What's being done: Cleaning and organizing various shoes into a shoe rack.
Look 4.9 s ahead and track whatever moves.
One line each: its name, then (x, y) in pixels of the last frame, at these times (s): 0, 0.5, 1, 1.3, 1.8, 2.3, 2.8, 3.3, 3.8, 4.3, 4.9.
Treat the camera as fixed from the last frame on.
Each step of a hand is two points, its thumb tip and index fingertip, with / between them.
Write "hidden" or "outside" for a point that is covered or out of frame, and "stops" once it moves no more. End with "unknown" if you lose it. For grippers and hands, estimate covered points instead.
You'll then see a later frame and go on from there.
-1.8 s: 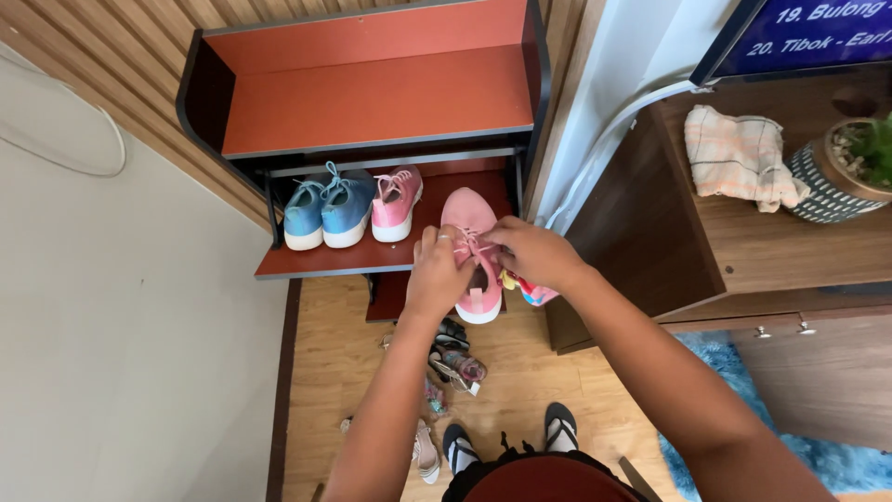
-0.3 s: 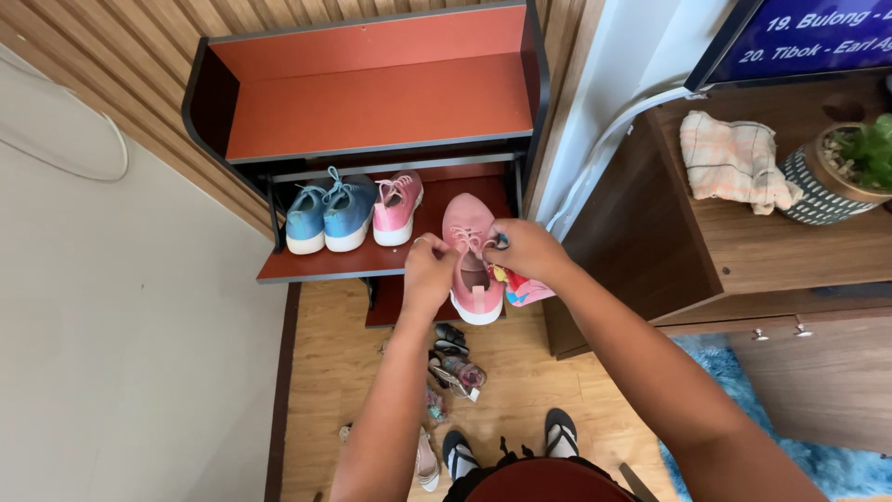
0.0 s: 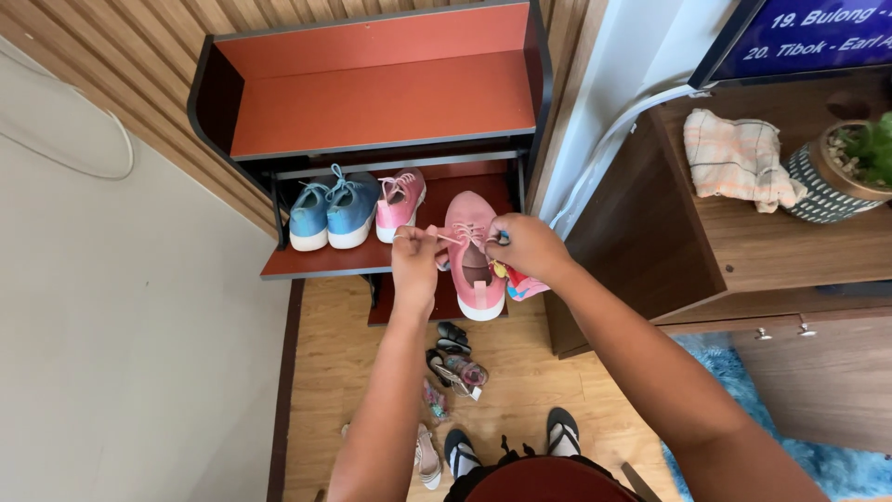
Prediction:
multicolored cloth: (519, 282) (527, 265) (536, 242) (531, 237) (524, 220) (491, 109) (484, 116) stops
left hand: (434, 227)/(433, 234) (448, 238)/(447, 236) (434, 207)/(439, 220) (478, 226)/(476, 195) (467, 212)/(472, 191) (464, 212)/(463, 195) (466, 193)/(477, 178) (471, 185)/(477, 169) (478, 189)/(486, 157) (462, 219)/(462, 188) (434, 222)/(432, 202)
right hand: (488, 253)/(498, 247) (520, 241)/(524, 237) (540, 214)/(542, 209) (515, 204)/(515, 195) (509, 192)/(515, 174) (492, 121)/(513, 99) (472, 196)/(477, 177) (476, 204)/(480, 189) (484, 200)/(477, 188) (491, 216)/(486, 216) (517, 205)/(508, 203)

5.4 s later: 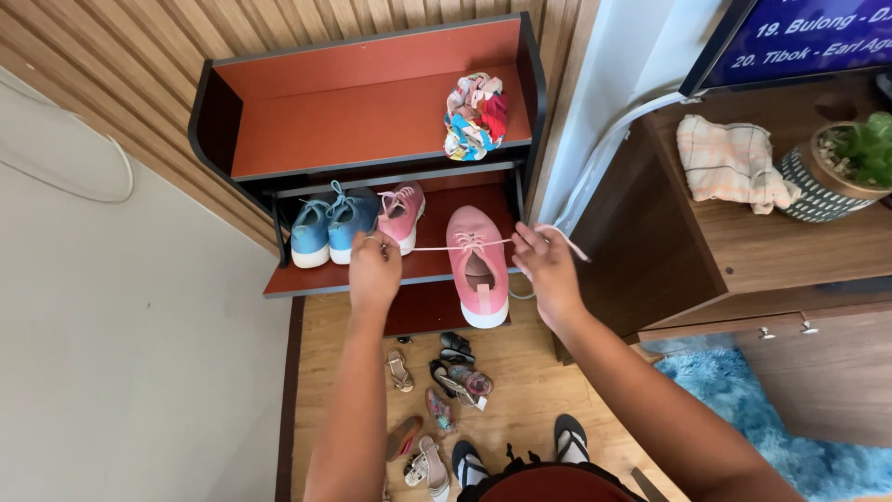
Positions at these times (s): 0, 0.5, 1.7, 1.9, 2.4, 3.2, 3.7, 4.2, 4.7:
left hand: (392, 250)/(396, 251) (461, 251)/(453, 243) (443, 211)/(453, 221) (459, 225)/(470, 219) (468, 224)/(466, 221) (464, 232)/(465, 224) (461, 223)/(471, 214) (443, 232)/(452, 231) (425, 253)/(431, 250)
right hand: (521, 250)/(532, 230) (484, 251)/(513, 200) (482, 211)/(470, 205) (472, 214)/(464, 205) (469, 220)/(463, 212) (482, 233)/(477, 227) (481, 224)/(489, 218) (498, 230)/(504, 223) (503, 248)/(508, 243)

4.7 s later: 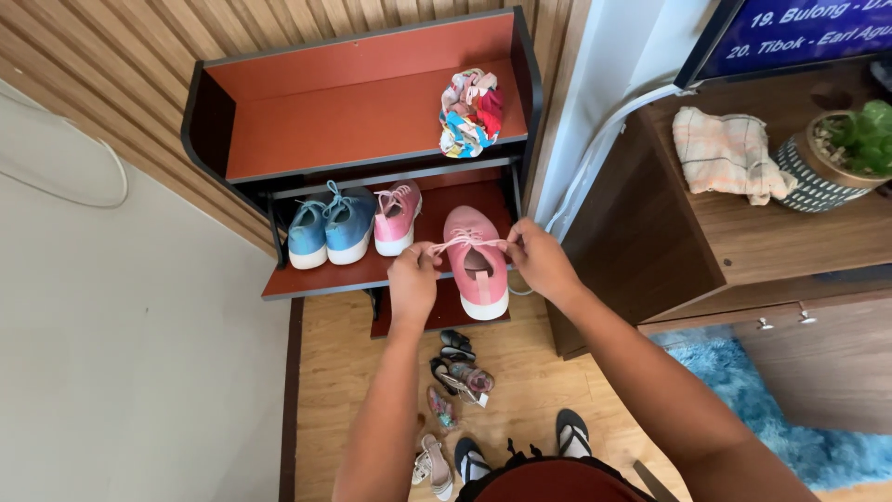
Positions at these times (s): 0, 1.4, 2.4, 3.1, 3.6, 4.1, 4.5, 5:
pink sneaker with white sole: (477, 262) (420, 311) (434, 285) (445, 288) (458, 284) (444, 288) (438, 300) (467, 285)
multicolored cloth: (471, 113) (473, 127) (371, 375) (454, 306) (458, 325) (437, 337) (456, 315) (422, 362)
left hand: (430, 251)/(436, 248) (379, 335)/(382, 337) (378, 342)/(383, 328) (400, 310)/(400, 312) (409, 314)/(408, 313) (402, 321)/(396, 314) (400, 320)/(397, 320) (416, 324)/(409, 320)
right hand: (506, 248)/(511, 244) (470, 172)/(472, 130) (398, 367)/(368, 333) (463, 313)/(455, 293) (462, 336)/(447, 304) (440, 333)/(433, 319) (472, 341)/(453, 301) (435, 368)/(420, 339)

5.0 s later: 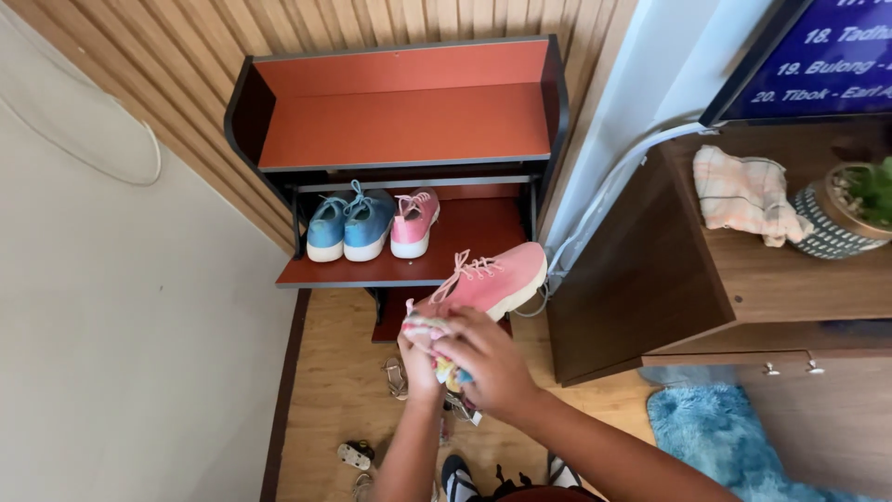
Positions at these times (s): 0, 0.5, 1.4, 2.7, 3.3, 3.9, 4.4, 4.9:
pink sneaker with white sole: (484, 289) (467, 296) (481, 290) (480, 274) (471, 270) (496, 279) (455, 288) (448, 285)
multicolored cloth: (439, 351) (553, 253) (566, 245) (431, 332) (470, 285) (567, 222) (479, 284) (481, 254)
left hand: (431, 322)/(424, 318) (419, 313)/(419, 305) (458, 326)/(427, 297) (449, 321)/(422, 300) (442, 314)/(420, 295) (489, 353)/(442, 269) (417, 300)/(418, 309) (407, 315)/(418, 312)
right hand: (448, 364)/(436, 334) (527, 256)/(540, 232) (550, 258)/(570, 213) (442, 339)/(422, 323) (476, 302)/(461, 284) (525, 225)/(553, 200) (478, 292)/(472, 265) (485, 271)/(474, 242)

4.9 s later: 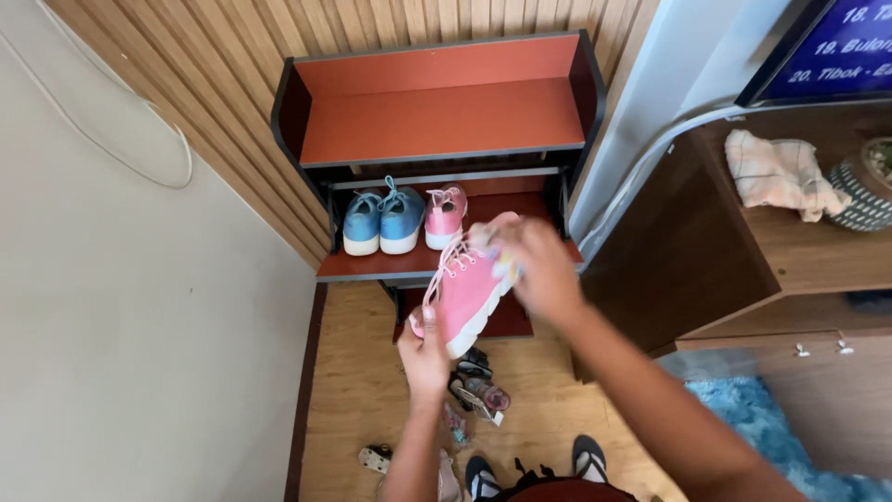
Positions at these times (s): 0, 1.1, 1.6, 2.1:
pink sneaker with white sole: (466, 283) (489, 254) (505, 210) (489, 195)
multicolored cloth: (498, 251) (522, 324) (531, 242) (512, 213)
left hand: (427, 313)/(437, 311) (462, 263)/(466, 271) (512, 218)/(489, 216) (506, 215)/(478, 210)
right hand: (502, 268)/(491, 239) (513, 304)/(509, 310) (518, 242)/(521, 224) (500, 212)/(503, 202)

